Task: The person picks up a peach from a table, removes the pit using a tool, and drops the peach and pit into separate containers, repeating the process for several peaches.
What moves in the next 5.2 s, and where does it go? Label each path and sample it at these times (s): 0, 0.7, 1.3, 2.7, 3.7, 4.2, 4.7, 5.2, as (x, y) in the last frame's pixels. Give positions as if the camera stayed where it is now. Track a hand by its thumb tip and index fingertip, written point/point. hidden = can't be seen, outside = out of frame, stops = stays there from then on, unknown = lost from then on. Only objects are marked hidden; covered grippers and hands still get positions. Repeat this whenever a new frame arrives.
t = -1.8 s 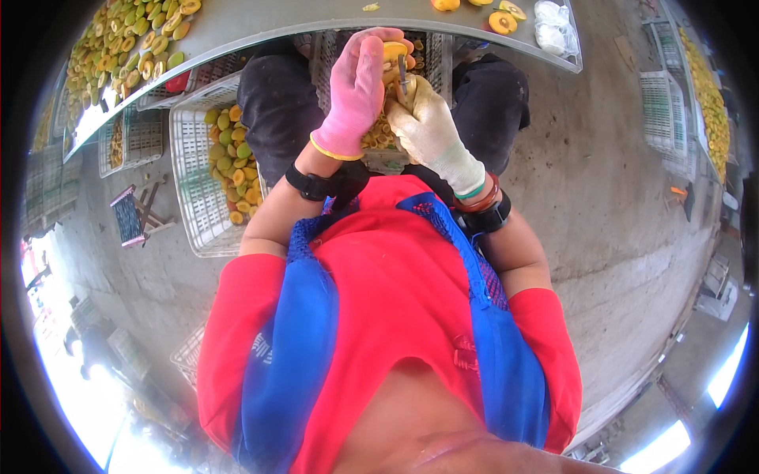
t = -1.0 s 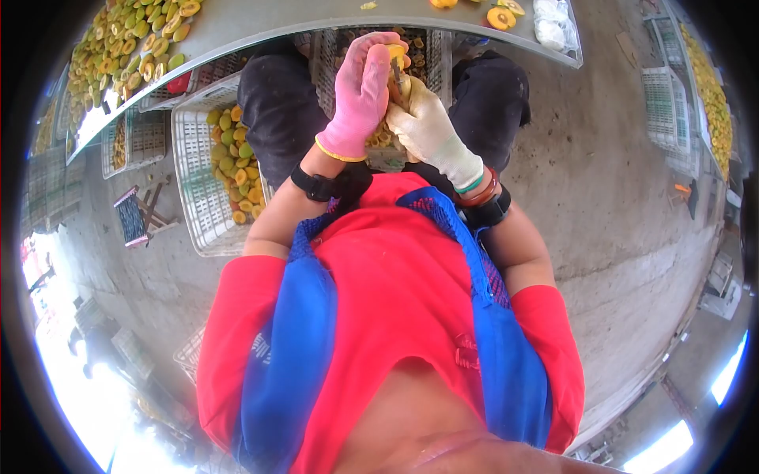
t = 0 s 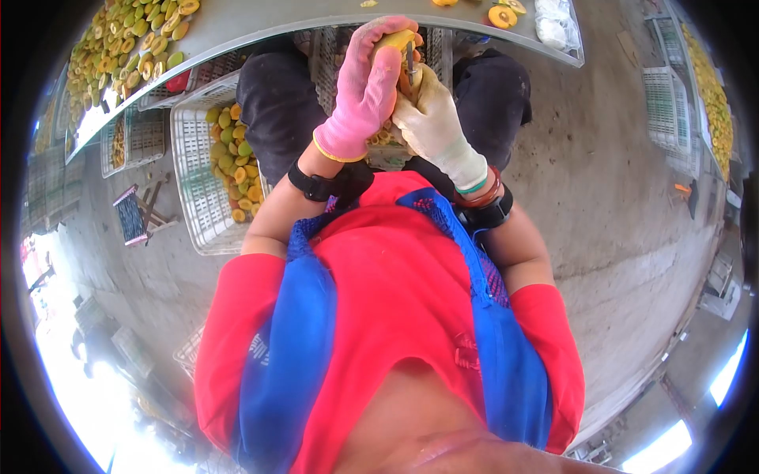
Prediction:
metal pitting tool with wooden handle: (410, 66) (398, 61) (409, 59) (385, 103) (435, 88) (433, 74) (434, 70) (456, 63)
yellow peach half: (395, 45) (392, 36) (389, 36) (361, 55) hidden hidden hidden hidden
yellow peach half: (445, 1) (445, 1) (445, 1) (445, 1) outside (414, 9) (399, 48) (417, 62)
left hand: (386, 56)/(399, 25) (359, 29)/(392, 17) (361, 46)/(392, 14) (323, 26)/(377, 36) (453, 7)/outside outside (391, 47)/(402, 21) (412, 66)/(416, 37)
right hand: (387, 91)/(395, 83) (388, 83)/(400, 75) (386, 85)/(388, 74) (371, 129)/(377, 133) (424, 107)/(420, 107) (418, 94)/(416, 91) (412, 90)/(410, 86) (426, 76)/(440, 67)

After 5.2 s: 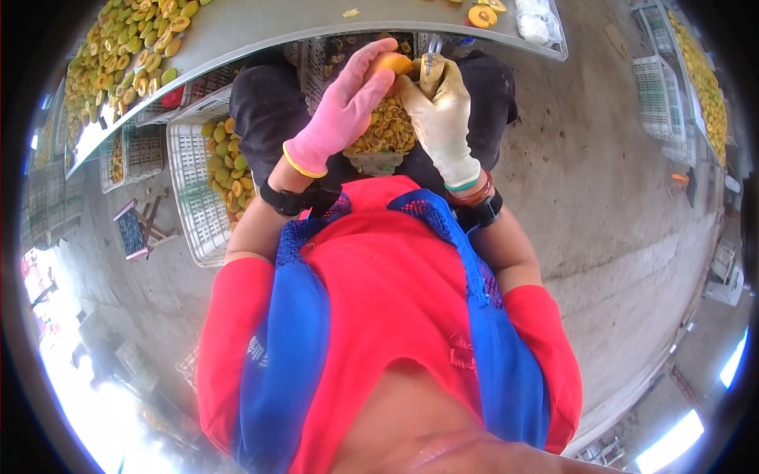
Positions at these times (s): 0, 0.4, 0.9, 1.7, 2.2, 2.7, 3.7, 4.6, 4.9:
metal pitting tool with wooden handle: (431, 64) (423, 64) (392, 82) (380, 102) (382, 107) (376, 127) (369, 103) (406, 56) (384, 53)
yellow peach half: (393, 66) (393, 77) (357, 71) (373, 76) (384, 80) (392, 104) hidden hidden hidden
yellow peach half: outside outside outside outside outside outside outside outside (358, 27)
left hand: (385, 70)/(389, 42) (375, 69)/(385, 61) (330, 47)/(360, 37) (351, 71)/(375, 55) (364, 68)/(392, 64) (386, 94)/(398, 90) (244, 49)/(226, 42) outside outside/(384, 9)
right hand: (402, 79)/(415, 70) (399, 89)/(406, 69) (376, 106)/(382, 100) (370, 128)/(373, 133) (371, 130)/(375, 134) (367, 149)/(376, 153) (356, 119)/(358, 120) (389, 76)/(393, 78) (367, 76)/(378, 73)

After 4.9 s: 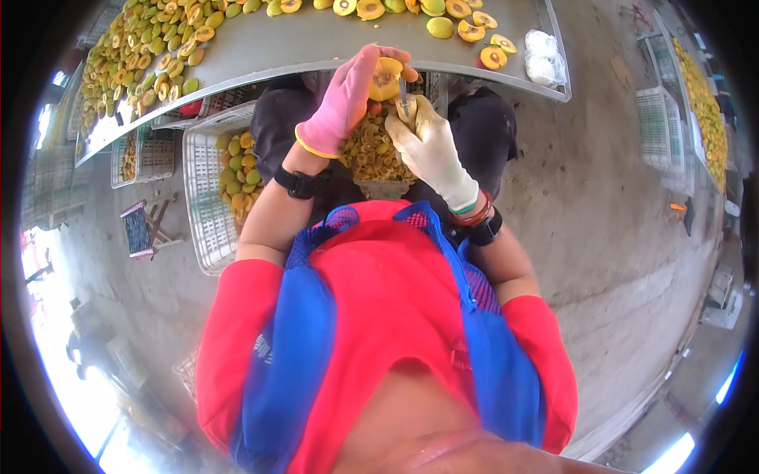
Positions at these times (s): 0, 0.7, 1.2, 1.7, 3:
metal pitting tool with wooden handle: (404, 102) (387, 127) (380, 144) (383, 138) hidden
yellow peach half: (384, 78) (382, 104) (383, 119) hidden hidden
left hand: (373, 44)/(407, 59) (361, 79)/(400, 89) (369, 93)/(401, 105) (238, 94)/(244, 96) (377, 29)/(364, 15)
right hand: (388, 122)/(398, 120) (370, 153)/(377, 155) (368, 167)/(374, 171) (375, 155)/(380, 158) (383, 136)/(387, 140)

